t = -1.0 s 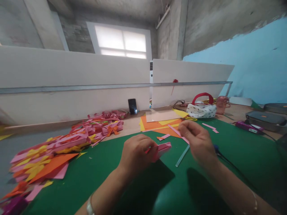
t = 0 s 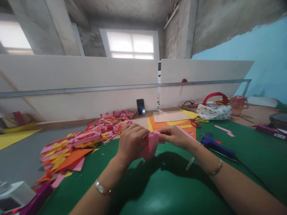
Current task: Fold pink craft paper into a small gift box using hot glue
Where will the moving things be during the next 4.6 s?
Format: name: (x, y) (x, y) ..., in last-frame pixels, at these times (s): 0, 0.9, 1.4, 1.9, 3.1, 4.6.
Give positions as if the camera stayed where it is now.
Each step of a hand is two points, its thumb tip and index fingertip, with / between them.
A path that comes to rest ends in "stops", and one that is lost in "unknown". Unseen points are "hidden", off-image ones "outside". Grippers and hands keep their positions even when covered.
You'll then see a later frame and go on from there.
folded pink paper box: (150, 145) (149, 127) (154, 142) (159, 122) (157, 158) (146, 153)
left hand: (148, 134)/(149, 135) (144, 132)/(145, 131) (152, 138)/(152, 139) (140, 122)/(135, 124) (167, 145)/(167, 141) (148, 196)/(146, 184)
right hand: (156, 137)/(158, 141) (162, 130)/(160, 130) (160, 140)/(157, 140) (163, 127)/(165, 126) (160, 142)/(151, 131) (154, 163)/(157, 167)

